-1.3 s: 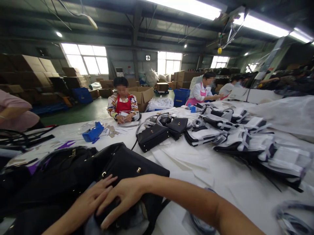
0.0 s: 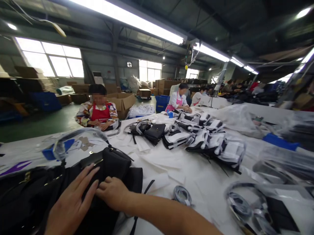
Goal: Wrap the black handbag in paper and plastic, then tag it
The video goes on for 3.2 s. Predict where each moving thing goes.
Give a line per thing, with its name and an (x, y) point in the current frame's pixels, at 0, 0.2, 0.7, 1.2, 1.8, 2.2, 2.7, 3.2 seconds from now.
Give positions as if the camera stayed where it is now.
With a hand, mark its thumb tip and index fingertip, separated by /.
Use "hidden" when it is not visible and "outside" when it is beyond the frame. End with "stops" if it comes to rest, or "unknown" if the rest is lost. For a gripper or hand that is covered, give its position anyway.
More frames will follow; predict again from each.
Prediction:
black handbag with plastic-wrapped handle: (107, 167) (110, 167) (108, 173) (110, 174) (113, 174) (114, 174) stops
small black handbag with gold clasp: (155, 133) (155, 133) (153, 132) (152, 131) (137, 140) (122, 147) stops
left hand: (89, 195)/(93, 176) (95, 189)/(103, 179) (102, 194)/(103, 181) (104, 193)/(104, 180) (106, 192)/(105, 179) (106, 191)/(105, 179) (107, 190)/(106, 177) (112, 193)/(108, 179)
right hand: (98, 196)/(99, 194) (111, 209)/(108, 206) unknown

